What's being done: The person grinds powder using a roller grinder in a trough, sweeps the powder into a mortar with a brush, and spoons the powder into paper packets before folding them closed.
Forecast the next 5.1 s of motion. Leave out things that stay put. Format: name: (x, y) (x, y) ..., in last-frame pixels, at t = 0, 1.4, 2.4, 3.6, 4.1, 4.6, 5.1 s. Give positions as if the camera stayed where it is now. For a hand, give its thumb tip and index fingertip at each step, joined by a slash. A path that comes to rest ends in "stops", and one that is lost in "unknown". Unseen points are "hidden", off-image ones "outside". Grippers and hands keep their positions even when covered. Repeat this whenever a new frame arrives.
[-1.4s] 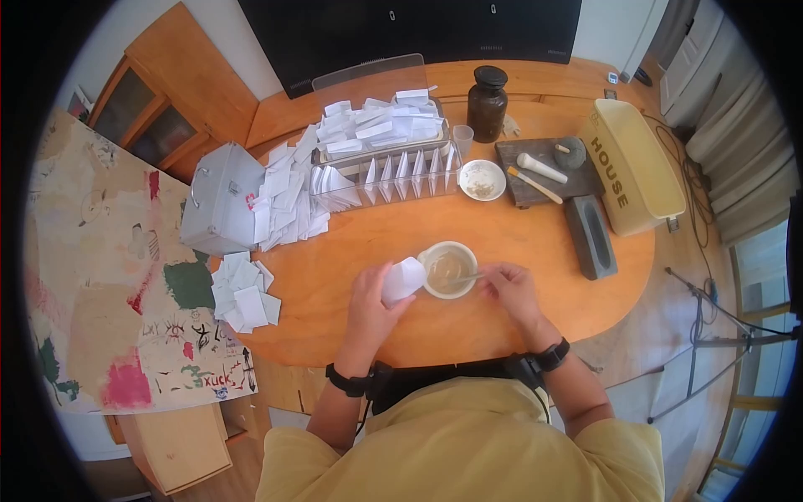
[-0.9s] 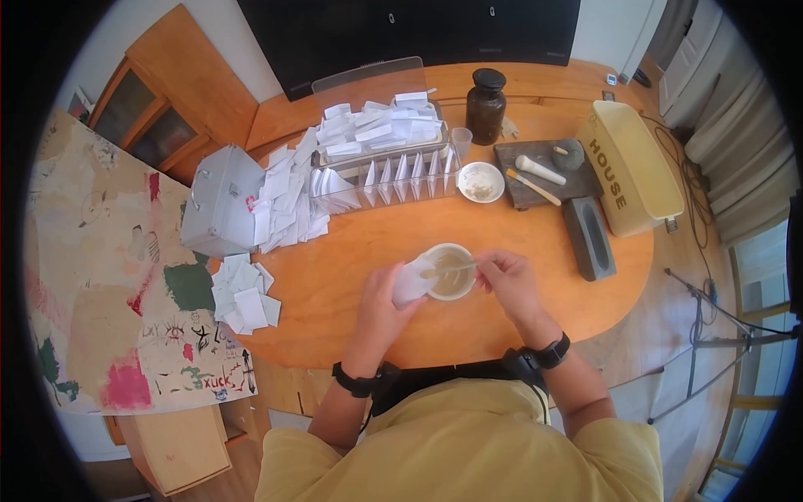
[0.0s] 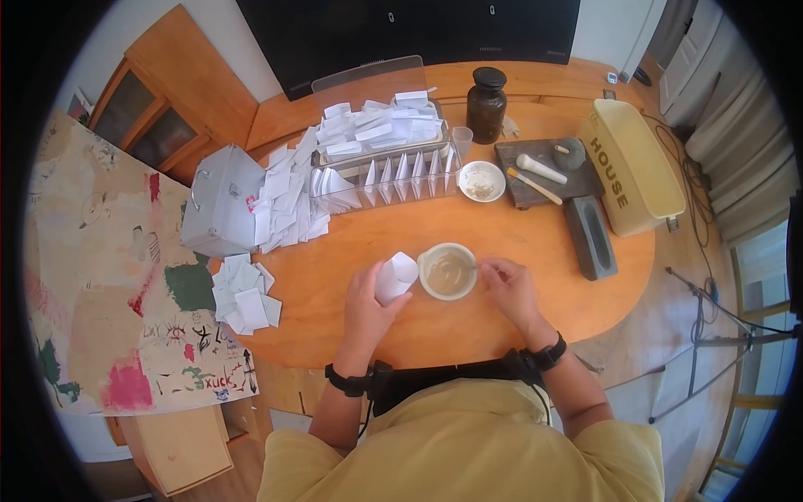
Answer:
white paper packet: (395, 277) (408, 284) (418, 273) (348, 162) (357, 164) (363, 166) hidden
left hand: (405, 295)/(382, 262) (420, 301)/(395, 265) (435, 288)/(408, 264) (338, 160)/(332, 158) (344, 156)/(340, 154) (357, 172)/(354, 172) (359, 170)/(358, 171)
right hand: (485, 267)/(478, 266) (491, 270)/(486, 265) (434, 270)/(434, 271) (483, 284)/(482, 275) (495, 285)/(493, 280) stops

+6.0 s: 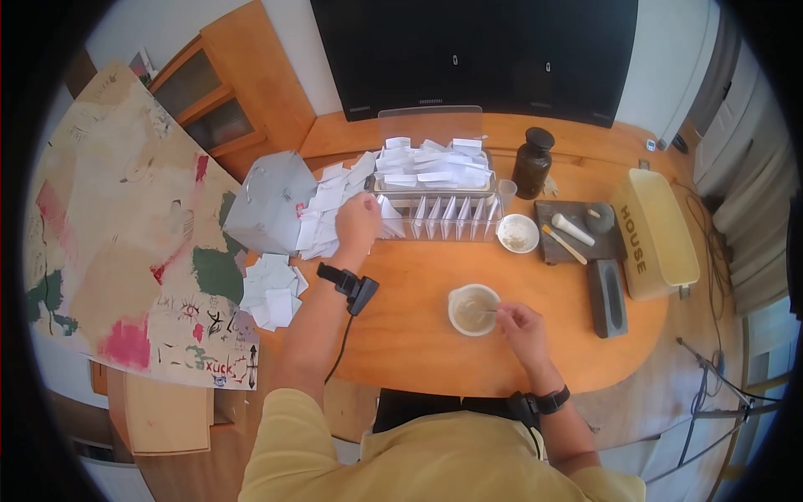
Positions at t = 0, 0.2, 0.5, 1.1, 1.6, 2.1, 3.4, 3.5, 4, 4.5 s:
small metal spoon: (487, 310) (485, 312) (490, 314) (493, 311) (492, 309) (494, 316) (481, 299) (478, 300) (493, 293) (489, 308)
white paper packet: hidden hidden hidden hidden (336, 211) (334, 214) (451, 298) (451, 299) (435, 303) (426, 303)
left hand: (372, 202)/(372, 202) (332, 211)/(328, 215) (342, 198)/(326, 201) (324, 227)/(322, 228) (346, 223)/(314, 225) (345, 229)/(312, 228) (449, 317)/(436, 277) (449, 318)/(437, 279) (442, 320)/(423, 285) (433, 320)/(415, 286)
right hand: (500, 312)/(496, 308) (494, 315)/(491, 309) (510, 321)/(505, 315) (518, 320)/(513, 316) (517, 323)/(513, 317) (515, 328)/(510, 322) (502, 299)/(494, 296) (495, 300)/(487, 297) (523, 294)/(515, 292) (504, 308)/(497, 306)

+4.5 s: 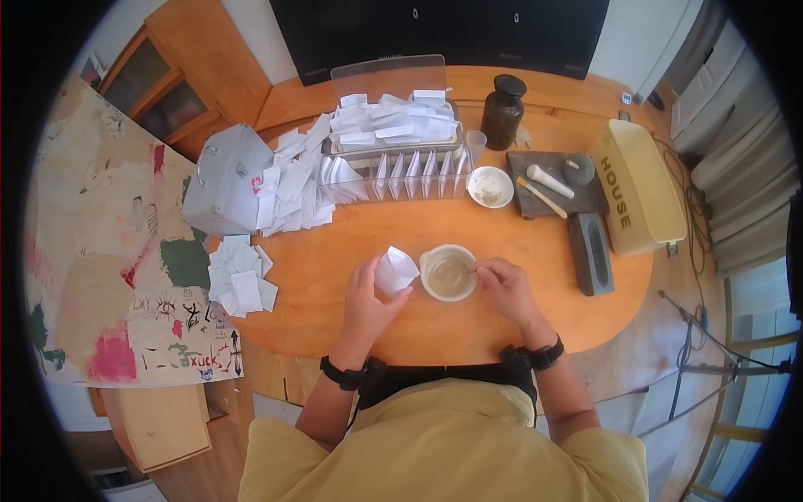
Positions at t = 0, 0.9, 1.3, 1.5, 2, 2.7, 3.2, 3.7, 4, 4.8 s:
small metal spoon: (464, 271) (472, 273) (450, 271) (441, 272) (470, 268) (475, 267) (469, 281) (470, 270) (446, 280) (467, 283)
white paper packet: (395, 271) (407, 277) (421, 279) (413, 278) (400, 273) (401, 274) (401, 275) (414, 280) (418, 283) (405, 281)
left hand: (405, 288)/(381, 254) (413, 296)/(395, 261) (425, 298)/(409, 262) (422, 297)/(402, 261) (408, 291)/(388, 257) unknown
right hand: (481, 269)/(473, 268) (500, 266)/(490, 269) (467, 271)/(460, 269) (469, 278)/(462, 273) (483, 274)/(477, 269) (498, 271)/(492, 269) (488, 276)/(480, 280) (497, 266)/(487, 269) (469, 284)/(462, 279) (483, 278)/(475, 281)

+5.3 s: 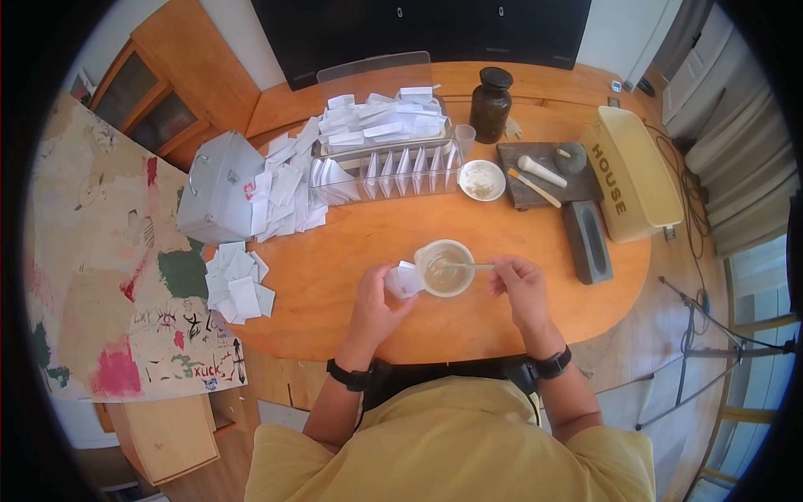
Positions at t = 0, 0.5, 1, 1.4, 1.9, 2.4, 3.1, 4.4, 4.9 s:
white paper packet: (403, 280) (412, 281) (403, 281) (395, 271) (418, 275) (431, 293) (434, 300) (449, 150) (452, 158)
left hand: (413, 296)/(392, 266) (419, 298)/(400, 265) (414, 294)/(389, 262) (415, 288)/(391, 265) (443, 291)/(412, 267) (403, 264)/(413, 265) (422, 291)/(421, 285) (439, 132)/(435, 127) (446, 150)/(436, 148)
right hand: (500, 260)/(489, 263) (483, 266)/(473, 266) (490, 265)/(482, 263) (483, 270)/(482, 265) (431, 285)/(434, 279) (440, 278)/(436, 284) (445, 284)/(443, 284) (490, 287)/(485, 291) (489, 288)/(486, 294)

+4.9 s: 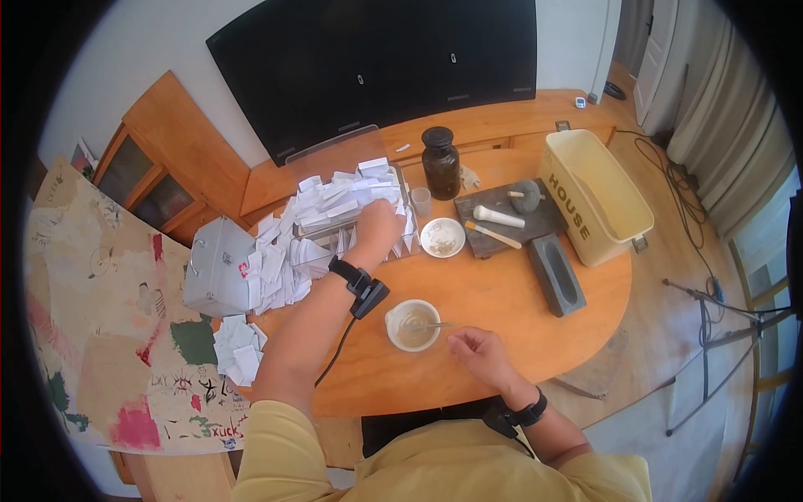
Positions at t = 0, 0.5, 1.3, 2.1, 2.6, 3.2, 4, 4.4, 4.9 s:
small metal spoon: (430, 325) (432, 325) (430, 325) (426, 323) (414, 329) (418, 323) (398, 315) (399, 313) (411, 320)
white paper packet: hidden hidden hidden hidden (275, 260) (268, 262) (379, 323) (365, 317) (362, 332)
left hand: (399, 217)/(391, 217) (403, 216)/(389, 215) (398, 216)/(395, 216) (276, 261)/(272, 260) (283, 273)/(266, 260) (283, 273)/(257, 258) (388, 339)/(364, 306) (378, 333)/(350, 305) (374, 346)/(345, 320)
right hand: (450, 339)/(449, 344) (451, 339)/(450, 342) (451, 341)/(450, 346) (440, 322)/(441, 318) (431, 333)/(427, 327) (446, 323)/(442, 320) (430, 308)/(424, 307) (431, 306)/(424, 305) (439, 327)/(428, 320)

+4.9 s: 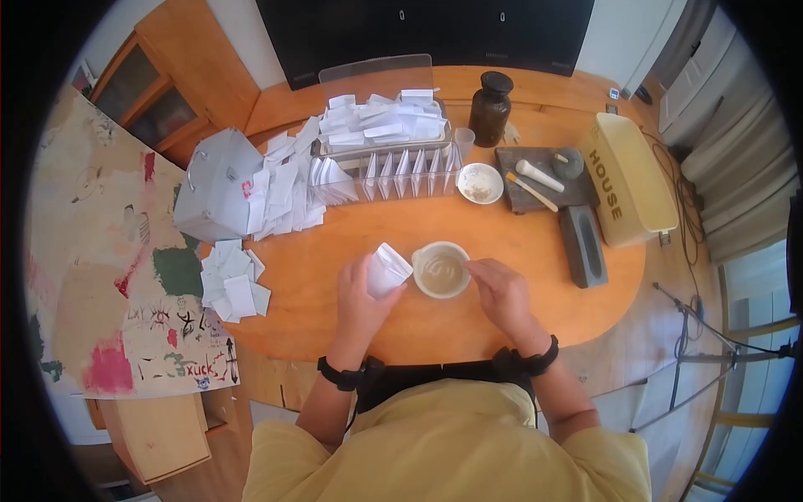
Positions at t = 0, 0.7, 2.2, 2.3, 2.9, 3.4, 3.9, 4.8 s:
small metal spoon: (457, 262) (458, 281) (457, 277) (448, 276) (465, 267) (461, 271) (437, 270) (459, 264)
white paper packet: (388, 270) (388, 271) (389, 268) (390, 268) (391, 268) (399, 275) (415, 279) (393, 275)
right hand: (479, 275)/(470, 266) (476, 282)/(472, 276) (466, 279)/(463, 277) (460, 278)/(457, 275) (481, 264)/(475, 265) (484, 262)/(476, 265) (456, 265)/(449, 266) (471, 261)/(465, 260)

